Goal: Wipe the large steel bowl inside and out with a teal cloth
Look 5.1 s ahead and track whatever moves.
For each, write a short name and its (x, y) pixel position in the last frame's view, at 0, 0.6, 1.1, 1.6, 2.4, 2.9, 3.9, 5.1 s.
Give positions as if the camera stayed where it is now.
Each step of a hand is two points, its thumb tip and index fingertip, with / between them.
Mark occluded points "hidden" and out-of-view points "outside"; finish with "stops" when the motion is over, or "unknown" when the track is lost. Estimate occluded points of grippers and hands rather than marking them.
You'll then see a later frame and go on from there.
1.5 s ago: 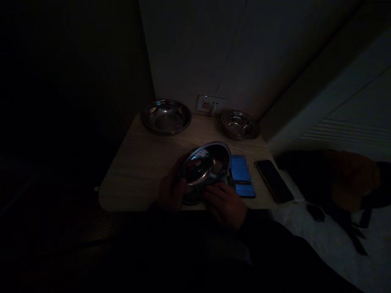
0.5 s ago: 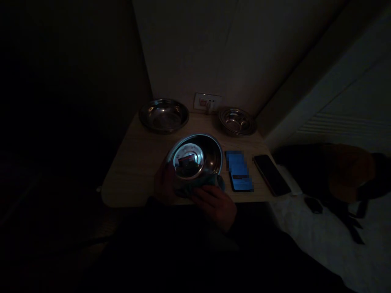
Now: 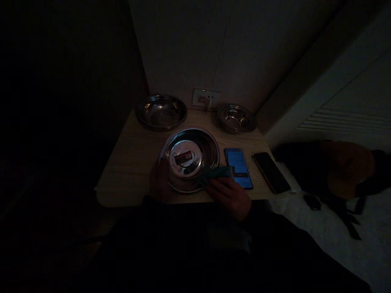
large steel bowl with sticker: (189, 160) (189, 161) (193, 162) (194, 165) (196, 164) (198, 166) (198, 167) (200, 164)
teal cloth: (216, 175) (230, 188) (216, 192) (206, 192) (202, 189) (207, 193) (209, 191) (196, 189)
left hand: (164, 155)/(173, 154) (163, 158)/(171, 159) (170, 161)/(177, 151) (178, 171)/(176, 150) (181, 175)/(179, 150) (182, 175)/(180, 151) (184, 177)/(182, 152) (178, 169)/(177, 150)
right hand: (212, 194)/(202, 188) (238, 197)/(230, 187) (224, 202)/(215, 189) (214, 200)/(205, 186) (203, 194)/(201, 189) (205, 196)/(201, 192) (208, 196)/(203, 191) (205, 198)/(195, 181)

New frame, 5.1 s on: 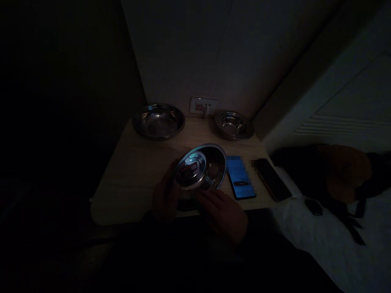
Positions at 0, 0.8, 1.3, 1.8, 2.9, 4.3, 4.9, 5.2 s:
large steel bowl with sticker: (199, 174) (195, 165) (192, 169) hidden (190, 170) (194, 155) stops
teal cloth: (197, 201) (193, 189) (191, 195) (183, 180) (181, 197) (202, 177) (209, 174) (208, 175)
left hand: (177, 181)/(176, 160) (185, 181)/(174, 157) (173, 172)/(170, 162) unknown
right hand: (206, 210)/(195, 192) (197, 193)/(191, 180) (196, 197)/(190, 187) (190, 186)/(184, 185) (183, 207)/(172, 189) (200, 183)/(201, 163) (207, 176)/(210, 160) (207, 175)/(209, 161)

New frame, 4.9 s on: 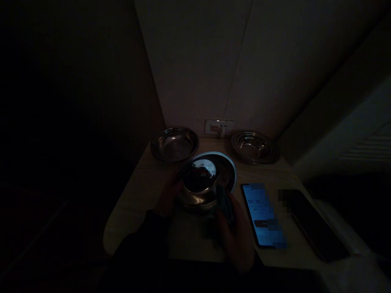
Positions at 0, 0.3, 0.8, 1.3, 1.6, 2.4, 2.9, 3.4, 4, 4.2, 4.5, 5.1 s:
teal cloth: (222, 208) (221, 209) (217, 208) (193, 205) (182, 205) (193, 203) (194, 207) (185, 203) (188, 204) (195, 207) (186, 203) (194, 209)
left hand: (183, 178)/(188, 165) (185, 181)/(187, 165) (178, 175)/(185, 163) (176, 175)/(187, 167) (176, 176)/(185, 166) (177, 174)/(187, 167) (178, 173)/(188, 165) (173, 173)/(186, 169) (175, 174)/(187, 170) stops
right hand: (220, 210)/(225, 191) (220, 209)/(223, 191) (217, 210)/(219, 191) (197, 216)/(190, 197) (182, 214)/(179, 191) (197, 213)/(192, 197) (203, 219)/(195, 198) (185, 210)/(182, 196) (190, 215)/(186, 200) (202, 218)/(196, 203) (192, 211)/(186, 201) (198, 217)/(194, 208)

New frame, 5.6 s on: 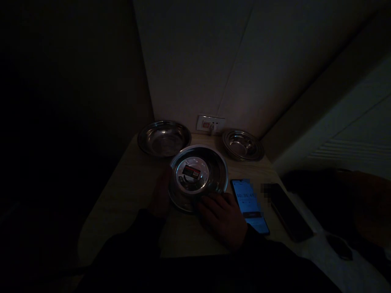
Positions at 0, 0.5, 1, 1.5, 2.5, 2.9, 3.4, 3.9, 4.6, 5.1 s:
large steel bowl with sticker: (197, 177) (203, 175) (204, 180) (202, 184) (202, 183) (204, 184) stops
teal cloth: (202, 201) (193, 204) (191, 203) (199, 201) (180, 209) (213, 201) (189, 211) (191, 211) (193, 211) (194, 208)
left hand: (170, 165)/(183, 167) (188, 182)/(185, 163) (183, 179)/(186, 163) (181, 181)/(183, 167) (179, 178)/(182, 166) (183, 183)/(186, 166) stops
right hand: (202, 212)/(196, 205) (198, 216)/(192, 203) (198, 213)/(191, 200) (201, 210)/(196, 201) (183, 218)/(178, 195) (215, 207)/(211, 197) (193, 220)/(188, 209) (198, 220)/(191, 208) (205, 224)/(196, 211) (199, 213)/(195, 201)

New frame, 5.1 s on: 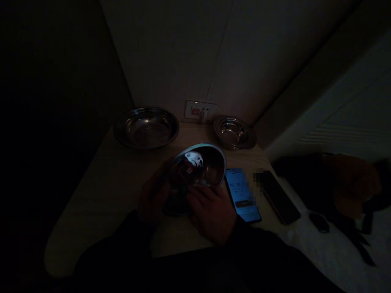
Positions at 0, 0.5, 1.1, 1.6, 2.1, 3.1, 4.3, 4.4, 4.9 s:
large steel bowl with sticker: (195, 177) (193, 176) (189, 175) (192, 175) (189, 175) hidden (186, 175) (192, 177) (189, 177)
teal cloth: (183, 203) (171, 206) (169, 200) (175, 200) (170, 186) (168, 186) (168, 189) (182, 192) (167, 201)
left hand: (168, 178)/(173, 159) (166, 177)/(169, 159) (163, 174)/(168, 161) stops
right hand: (189, 207)/(184, 195) (173, 217)/(165, 194) (174, 212)/(165, 192) (183, 212)/(174, 197) (169, 180)/(165, 170) (170, 187)/(164, 181) (176, 194)/(167, 188) (190, 201)/(181, 197) (173, 205)/(159, 193)

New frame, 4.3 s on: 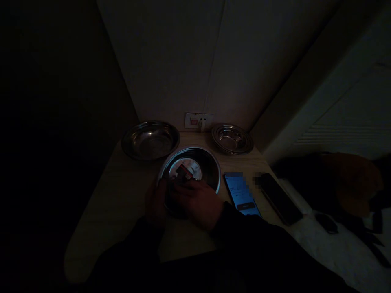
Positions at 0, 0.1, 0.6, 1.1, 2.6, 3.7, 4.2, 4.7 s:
teal cloth: (173, 195) (187, 197) (173, 207) (172, 207) (175, 207) (189, 206) (176, 208) (169, 206)
right hand: (181, 200)/(172, 195) (194, 206)/(186, 202) (178, 210)/(166, 199) (182, 217)/(172, 207) (182, 218)/(175, 206) (196, 210)/(189, 207) (183, 212)/(176, 203) (170, 210)/(164, 198)

